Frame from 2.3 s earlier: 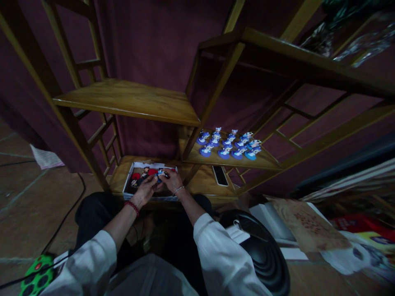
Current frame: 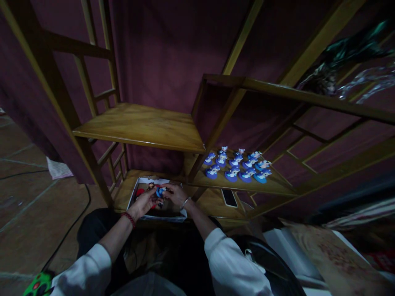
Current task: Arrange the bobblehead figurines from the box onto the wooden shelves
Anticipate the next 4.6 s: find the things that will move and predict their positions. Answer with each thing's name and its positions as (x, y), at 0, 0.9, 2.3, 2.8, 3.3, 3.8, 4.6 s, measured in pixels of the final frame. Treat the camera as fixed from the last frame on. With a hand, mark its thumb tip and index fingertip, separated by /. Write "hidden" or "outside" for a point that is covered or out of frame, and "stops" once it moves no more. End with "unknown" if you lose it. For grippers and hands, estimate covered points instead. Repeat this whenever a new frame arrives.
cow bobblehead with light blue base: (160, 192) (162, 190) (164, 184) (160, 183) (157, 184) (164, 181) (167, 193)
left hand: (158, 188)/(160, 190) (158, 188)/(161, 188) (160, 185)/(160, 185) (158, 188)/(156, 178) (155, 190)/(154, 181) (162, 186)/(162, 181) (163, 195)/(164, 194)
right hand: (163, 193)/(158, 187) (163, 191)/(160, 187) (164, 187)/(163, 178) (161, 184)/(161, 182) (156, 186)/(156, 183) (164, 184)/(163, 179) (167, 194)/(163, 189)

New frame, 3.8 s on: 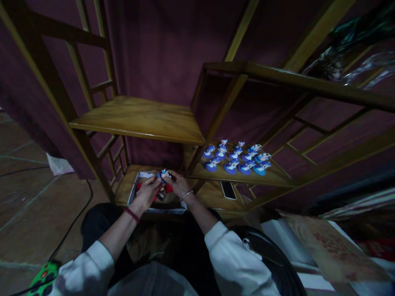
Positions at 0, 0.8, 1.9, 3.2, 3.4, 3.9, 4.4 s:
cow bobblehead with light blue base: (164, 174) (167, 185) (162, 187) (162, 189) (162, 189) (166, 191) (164, 193)
left hand: (162, 179)/(162, 174) (163, 188)/(164, 187) (159, 191)/(160, 187) (159, 190)/(160, 189) (159, 191)/(160, 189) (163, 195)/(163, 192) (161, 198)/(160, 195)
right hand: (164, 177)/(163, 172) (167, 186)/(163, 182) (161, 189)/(159, 185) (163, 190)/(161, 185) (163, 191)/(161, 184) (163, 191)/(161, 185) (160, 194)/(157, 189)

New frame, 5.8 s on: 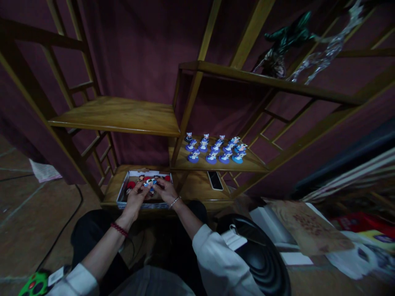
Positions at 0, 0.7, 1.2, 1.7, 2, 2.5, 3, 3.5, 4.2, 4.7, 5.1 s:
cow bobblehead with light blue base: (150, 183) (152, 189) (153, 191) (157, 190) (165, 190) (192, 192) (218, 188) (239, 183) (268, 167) (261, 160) (259, 159)
left hand: (152, 185)/(150, 182) (155, 188)/(152, 187) (154, 194)/(152, 189) (158, 193)/(155, 189) (164, 192)/(161, 191) (191, 197)/(188, 192) (212, 196)/(214, 190) (235, 193)/(236, 183) (268, 182)/(266, 167) (267, 176)/(267, 165) (262, 176)/(265, 170)
right hand: (151, 185)/(150, 181) (154, 189)/(153, 185) (155, 194)/(153, 185) (158, 192)/(157, 186) (165, 191)/(164, 185) (191, 196)/(189, 190) (216, 195)/(215, 188) (238, 187)/(236, 183) (265, 170)/(264, 167) (258, 164)/(258, 161) (254, 162)/(256, 158)

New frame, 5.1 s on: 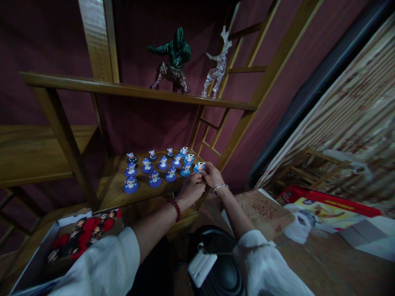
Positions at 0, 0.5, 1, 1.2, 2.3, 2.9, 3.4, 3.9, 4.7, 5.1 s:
left hand: (203, 187)/(206, 179) (202, 187)/(206, 184) (203, 186)/(205, 185) (203, 186)/(205, 186) (202, 186)/(206, 187) (197, 187)/(203, 185) (189, 197)/(196, 191) (159, 204)/(168, 199) (119, 211)/(125, 195) (121, 213)/(129, 197)
right hand: (199, 170)/(201, 166) (198, 170)/(198, 161) (198, 170)/(198, 160) (199, 170)/(197, 160) (200, 170)/(198, 161) (199, 171)/(199, 159) (201, 170)/(204, 159) (185, 181)/(184, 177) (153, 181)/(153, 170) (152, 180)/(152, 170)

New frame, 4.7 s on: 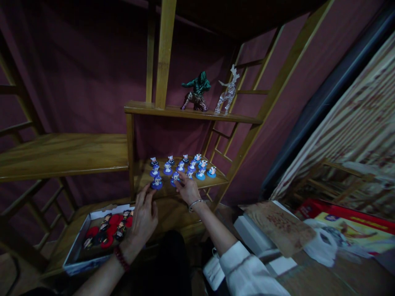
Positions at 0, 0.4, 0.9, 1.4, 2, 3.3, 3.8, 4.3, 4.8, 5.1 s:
left hand: (153, 202)/(158, 190) (153, 204)/(159, 192) (153, 206)/(160, 192) (153, 207)/(160, 192) (173, 208)/(183, 197) (173, 202)/(182, 193) (173, 203)/(183, 193) (174, 202)/(183, 193) (179, 201)/(187, 191) (185, 199)/(190, 188)
right hand: (175, 182)/(175, 172) (174, 181)/(173, 173) (173, 181)/(172, 173) (172, 181)/(172, 173) (192, 181)/(193, 174) (186, 179)/(190, 171) stops

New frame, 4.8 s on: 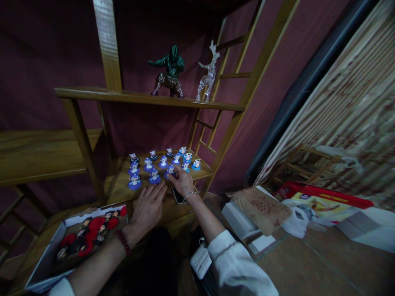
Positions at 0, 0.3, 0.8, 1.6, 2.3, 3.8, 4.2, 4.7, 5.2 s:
left hand: (159, 199)/(167, 188) (165, 196)/(171, 183) stops
right hand: (169, 175)/(171, 167) (169, 175)/(171, 166) (184, 171)/(185, 166) (187, 173)/(188, 165) (183, 171)/(187, 164) (188, 175)/(189, 167) (192, 164)/(190, 159) (178, 158)/(175, 152) (177, 160)/(173, 155)

